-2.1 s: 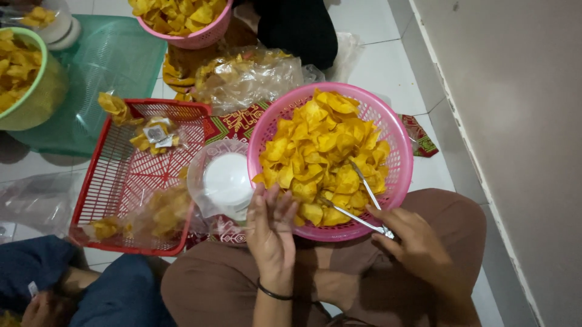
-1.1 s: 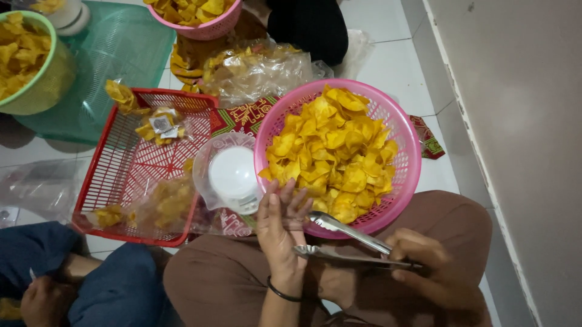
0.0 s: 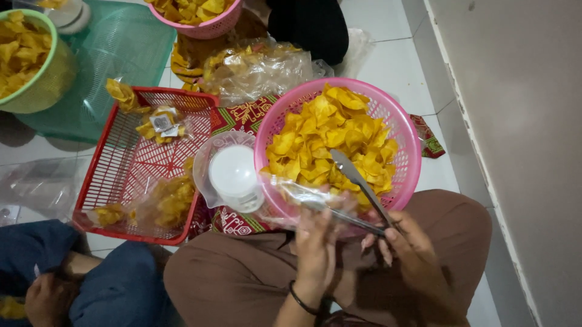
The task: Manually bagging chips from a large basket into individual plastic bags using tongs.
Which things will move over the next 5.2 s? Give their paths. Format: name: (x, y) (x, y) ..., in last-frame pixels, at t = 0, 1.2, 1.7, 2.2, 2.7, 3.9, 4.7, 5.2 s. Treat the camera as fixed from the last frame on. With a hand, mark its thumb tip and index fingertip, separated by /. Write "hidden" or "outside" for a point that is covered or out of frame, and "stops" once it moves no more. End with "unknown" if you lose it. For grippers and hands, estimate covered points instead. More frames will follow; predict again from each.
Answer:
metal tongs: (362, 205) (355, 202) (355, 221) (349, 212) (369, 213) (369, 207) (364, 203) (363, 202)
small clear plastic bag: (305, 205) (310, 201) (326, 232) (303, 220) (247, 213) (248, 236) (267, 221) (287, 226)
left hand: (329, 215)/(322, 191) (363, 228)/(355, 207) (303, 217)/(316, 185) (300, 211)/(304, 188) (254, 210)/(258, 181) (271, 223)/(256, 199) (257, 212)/(263, 186) (287, 218)/(288, 193)
right hand: (389, 233)/(374, 217) (374, 237)/(373, 220) (383, 245)/(375, 232) (376, 243)/(373, 227) (398, 240)/(394, 228) (395, 225)/(388, 228) (377, 219)/(387, 199) (363, 226)/(367, 224)

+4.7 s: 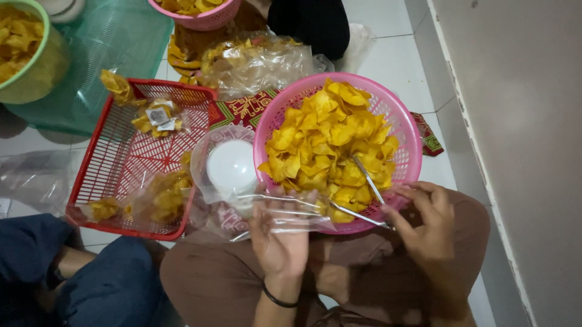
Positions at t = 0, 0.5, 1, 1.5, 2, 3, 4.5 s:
metal tongs: (366, 200) (365, 199) (365, 199) (355, 200) (361, 196) (419, 187) (410, 189)
small clear plastic bag: (268, 216) (288, 221) (264, 220) (216, 225) (215, 223) (218, 225) (228, 219)
left hand: (258, 207)/(264, 181) (289, 214)/(290, 189) (269, 213)/(271, 187) (202, 216)/(203, 195) (198, 216)/(200, 196) (202, 217)/(205, 197) (220, 212)/(224, 191)
right hand: (378, 217)/(389, 197) (364, 223)/(368, 221) (380, 215)/(385, 201) (373, 223)/(375, 199) (373, 227)/(379, 193) (420, 208)/(436, 180) (420, 198)/(420, 184)

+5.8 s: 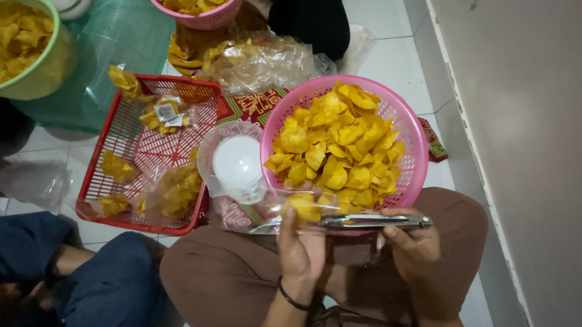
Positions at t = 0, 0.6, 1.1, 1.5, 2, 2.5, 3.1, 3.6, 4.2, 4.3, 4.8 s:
metal tongs: (375, 221) (368, 226) (424, 228) (433, 242) (404, 234) (418, 232) (412, 227) (463, 236) (392, 274) (395, 274) (463, 241)
small clear plastic bag: (282, 212) (300, 213) (354, 206) (355, 212) (354, 215) (359, 213) (359, 216) (402, 218) (343, 262) (346, 262) (340, 245)
small clump of yellow chips: (303, 208) (293, 202) (326, 199) (329, 202) (315, 197) (324, 198) (321, 201) (354, 202) (317, 256) (318, 254) (302, 261)
left hand: (291, 209)/(293, 185) (326, 218)/(325, 191) (299, 212)/(313, 181) (302, 212)/(321, 188) (327, 216)/(329, 200) (313, 213)/(314, 188) (313, 213)/(322, 187) (319, 229)/(292, 191) (342, 274)/(335, 240) (341, 273)/(333, 236) (316, 262)/(311, 237)
right hand: (390, 232)/(389, 211) (373, 242)/(378, 223) (429, 254)/(410, 212) (428, 267)/(444, 234) (402, 255)/(415, 230) (424, 243)/(435, 227) (419, 247)/(433, 224) (456, 260)/(476, 233) (398, 301)/(390, 268) (398, 301)/(391, 269) (468, 263)/(479, 232)

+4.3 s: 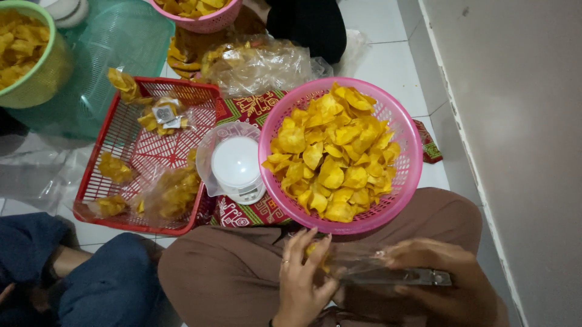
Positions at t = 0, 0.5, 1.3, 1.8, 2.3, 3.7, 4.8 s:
metal tongs: (393, 272) (458, 239) (360, 203) (370, 189) (385, 185) (416, 182) (394, 185)
small clear plastic bag: (344, 262) (338, 246) (272, 225) (270, 225) (268, 226) (267, 228) (273, 224)
small clump of yellow chips: (316, 254) (300, 262) (273, 245) (272, 243) (269, 244) (269, 244) (274, 242)
left hand: (340, 273)/(331, 237) (315, 264)/(309, 238) (291, 247)/(276, 226) (289, 247)/(273, 227) (287, 246)/(272, 225) (286, 246)/(271, 227) (292, 247)/(276, 227)
right hand: (396, 299)/(388, 268) (463, 260)/(473, 229) (349, 221)/(359, 189) (361, 209)/(374, 172) (372, 207)/(395, 169) (404, 197)/(421, 166) (376, 198)/(391, 173)

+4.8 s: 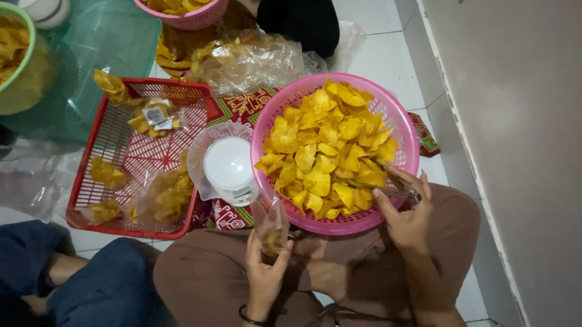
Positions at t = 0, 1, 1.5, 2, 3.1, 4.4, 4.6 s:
metal tongs: (391, 182) (434, 166) (418, 140) (423, 147) (457, 197) (463, 212) (454, 215)
small clear plastic bag: (270, 224) (267, 223) (272, 221) (278, 219) (302, 206) (306, 206) (308, 206)
small clump of yellow chips: (272, 243) (270, 240) (272, 241) (275, 239) (283, 230) stops
flat yellow chip: hidden hidden (366, 128) (370, 130) (373, 177) (363, 185) (354, 191)
left hand: (290, 247)/(274, 227) (287, 243)/(271, 223) (289, 242)/(274, 222) (292, 242)/(278, 225) (301, 227)/(272, 203) (303, 225)/(274, 201) (305, 226)/(276, 201)
right hand: (374, 195)/(388, 170) (429, 181)/(461, 149) (410, 148)/(425, 130) (418, 154)/(431, 138) (471, 210)/(474, 190) (460, 224)/(477, 205) (450, 222)/(465, 208)

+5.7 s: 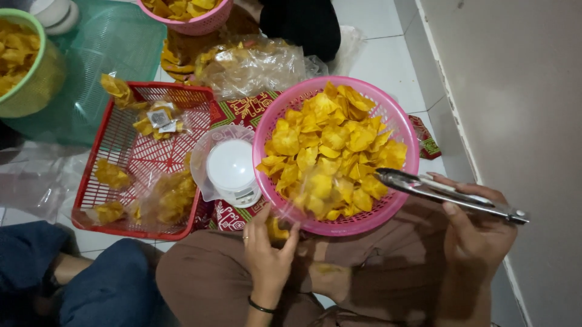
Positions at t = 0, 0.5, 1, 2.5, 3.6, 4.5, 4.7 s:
metal tongs: (450, 195) (395, 237) (311, 247) (453, 236) (428, 198) (433, 193) (430, 192)
small clear plastic bag: (298, 202) (283, 203) (279, 201) (300, 204) (281, 203) (269, 207) (269, 208)
small clump of yellow chips: (277, 230) (264, 231) (257, 231) (276, 231) (266, 234) (258, 236) (259, 237)
flat yellow chip: (327, 270) hidden hidden (360, 178) (271, 220) (262, 222) (263, 222)
left hand: (298, 226)/(269, 205) (286, 228)/(257, 205) (279, 226)/(247, 205) (293, 227)/(266, 204) (285, 234)/(257, 207) (277, 234)/(250, 211) (276, 234)/(250, 210)
right hand: (445, 209)/(464, 189) (392, 254)/(389, 225) (319, 263)/(309, 241) (438, 237)/(467, 230) (410, 221)/(425, 180) (420, 214)/(438, 179) (420, 211)/(430, 178)

